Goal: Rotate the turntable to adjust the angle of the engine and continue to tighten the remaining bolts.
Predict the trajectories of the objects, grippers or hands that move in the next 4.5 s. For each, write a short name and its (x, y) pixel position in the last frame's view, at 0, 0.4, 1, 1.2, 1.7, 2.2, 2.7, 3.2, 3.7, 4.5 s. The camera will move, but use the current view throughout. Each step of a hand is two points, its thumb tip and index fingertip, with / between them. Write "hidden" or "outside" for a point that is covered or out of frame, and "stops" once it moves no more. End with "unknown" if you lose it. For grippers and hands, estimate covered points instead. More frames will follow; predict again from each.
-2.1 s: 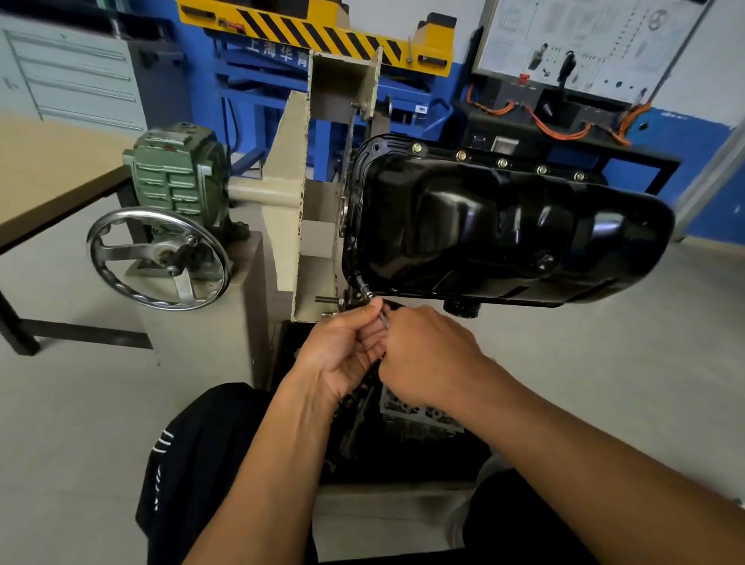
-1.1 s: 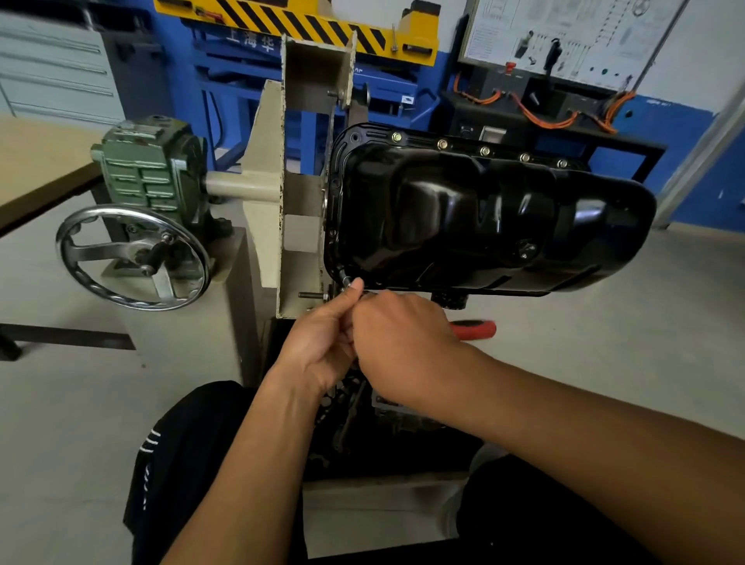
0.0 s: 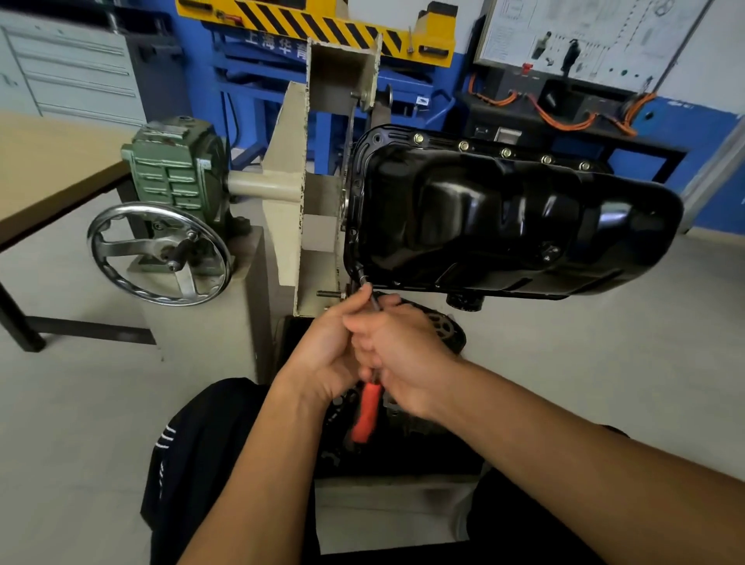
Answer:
red-handled ratchet wrench with socket extension: (370, 396) (474, 359) (360, 393) (372, 395) (542, 363) (534, 341) (523, 318) (536, 341) (595, 353) (557, 304)
left hand: (376, 287)/(400, 303) (367, 288)/(388, 302) (364, 277)/(395, 303) (370, 281)/(403, 305) (429, 312)/(449, 325) (420, 311)/(446, 316) (416, 303)/(440, 311) (430, 315)/(453, 324) (469, 312)/(495, 324) (459, 314)/(482, 312)
right hand: (346, 311)/(352, 316) (357, 328)/(348, 331) (347, 313)/(354, 327) (350, 318)/(362, 329) (426, 339)/(432, 343) (420, 339)/(418, 339) (416, 333)/(420, 330) (423, 340)/(420, 320) (480, 338)/(482, 323) (472, 310)/(460, 305)

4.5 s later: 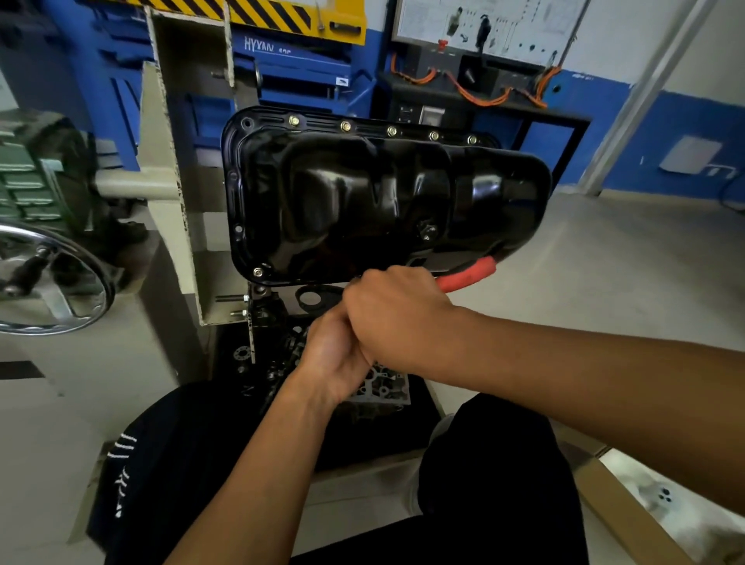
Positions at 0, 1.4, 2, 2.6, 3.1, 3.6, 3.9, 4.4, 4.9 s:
red-handled ratchet wrench with socket extension: (451, 282) (363, 297) (396, 321) (504, 320) (493, 357) (555, 343) (547, 318) (544, 309) (585, 327)
left hand: (362, 303)/(385, 298) (360, 296)/(391, 295) (387, 304)/(414, 308) (403, 298)/(429, 301) (404, 295)/(424, 293) (450, 306)/(468, 314) (445, 298)/(468, 303) (442, 296)/(468, 298) (482, 306)/(504, 317)
right hand: (366, 299)/(356, 295) (360, 310)/(364, 318) (387, 322)/(374, 315) (409, 312)/(404, 301) (409, 309)/(400, 294) (458, 328)/(446, 308) (455, 314)/(447, 298) (451, 313)/(452, 307) (494, 326)/(480, 309)

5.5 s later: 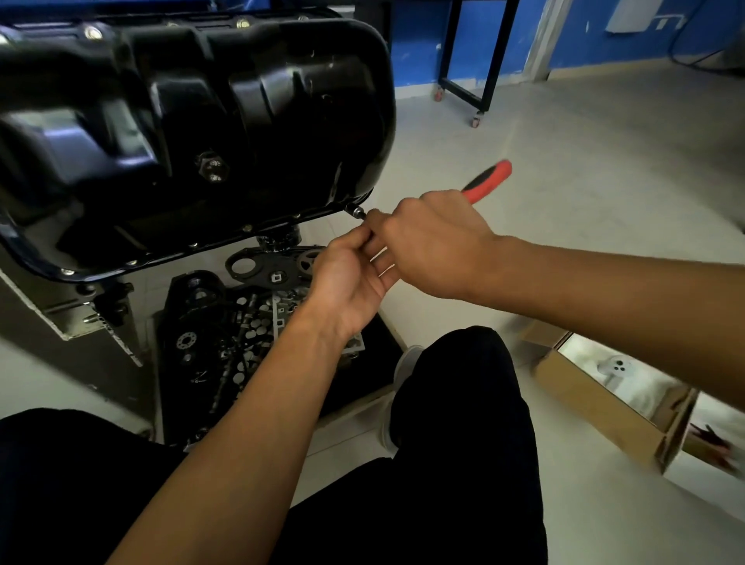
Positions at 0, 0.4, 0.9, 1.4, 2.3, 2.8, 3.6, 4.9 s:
red-handled ratchet wrench with socket extension: (476, 190) (473, 191) (505, 191) (509, 203) (493, 243) (521, 188) (497, 111) outside
left hand: (374, 226)/(392, 228) (369, 225)/(387, 225) (395, 217)/(424, 225) (408, 204)/(430, 210) (397, 197)/(414, 203) (408, 168)/(413, 172) (417, 162)/(434, 149) (437, 46)/outside
right hand: (393, 237)/(382, 225) (393, 239)/(389, 230) (413, 236)/(414, 225) (422, 214)/(414, 205) (404, 206)/(395, 205) (424, 176)/(409, 164) (410, 154)/(411, 162) (418, 11)/(411, 5)

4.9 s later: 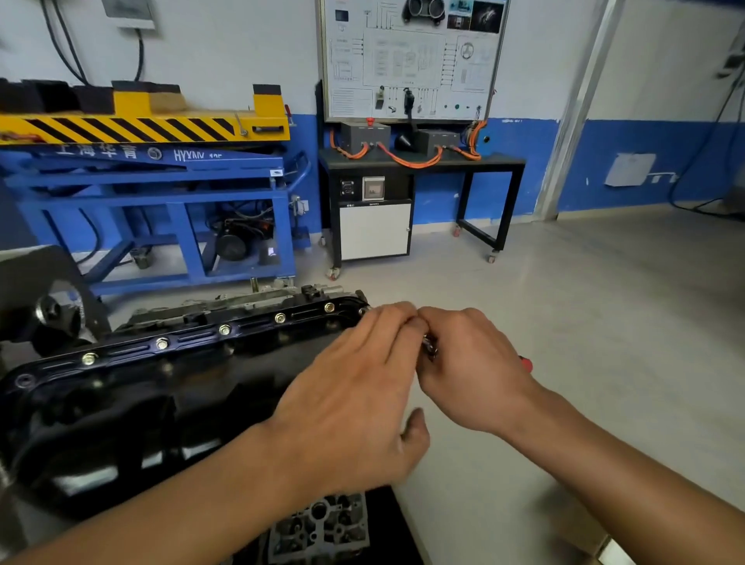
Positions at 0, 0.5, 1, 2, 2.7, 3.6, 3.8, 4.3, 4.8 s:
red-handled ratchet wrench with socket extension: (525, 365) (514, 352) (420, 347) (439, 290) (407, 298) (350, 268) (380, 312) (411, 385) (411, 383)
left hand: (430, 410)/(424, 333) (443, 411)/(504, 351) (416, 399)/(422, 324) (390, 401)/(353, 297) (306, 361)/(307, 295) (273, 373)/(255, 370) (271, 364)/(274, 365) (294, 350)/(300, 360) (297, 352)/(305, 337)

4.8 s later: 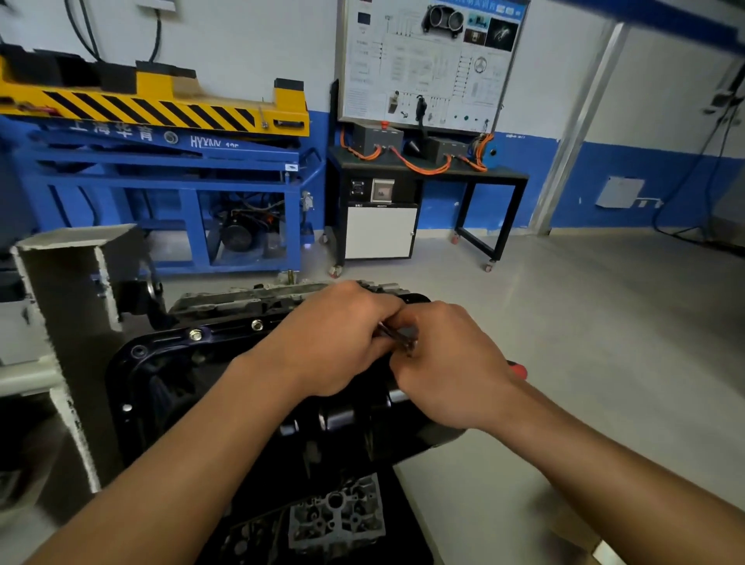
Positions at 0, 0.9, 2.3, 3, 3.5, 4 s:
red-handled ratchet wrench with socket extension: (514, 370) (440, 378) (432, 351) (388, 346) (368, 295) (345, 348)
left hand: (398, 339)/(403, 327) (311, 350)/(347, 325) (281, 400)/(311, 373) (252, 367)/(283, 341) (241, 382)/(277, 370) (225, 415)/(241, 375)
right hand: (399, 347)/(379, 348) (309, 372)/(301, 337) (324, 453)/(309, 435) (256, 384)/(247, 357) unknown

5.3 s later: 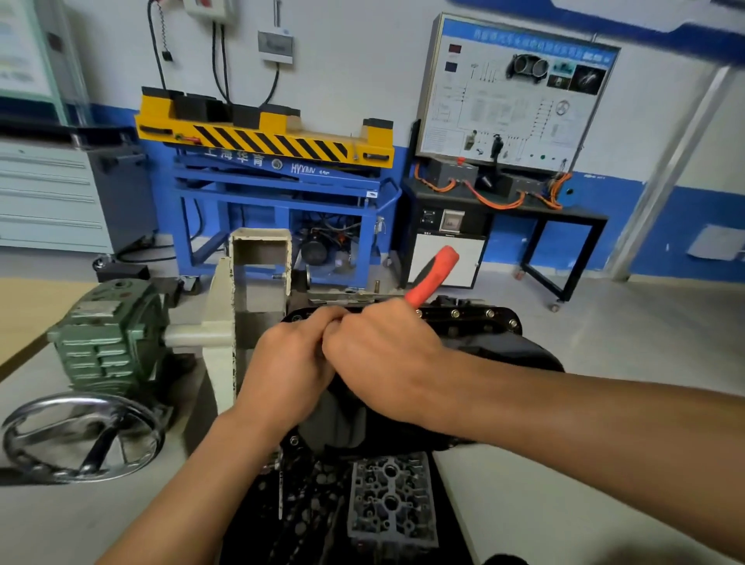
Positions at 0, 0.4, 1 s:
red-handled ratchet wrench with socket extension: (425, 283) (406, 226) outside
left hand: (330, 347)/(347, 314) (298, 332)/(290, 346) unknown
right hand: (384, 380)/(373, 368) (321, 326)/(327, 331) unknown

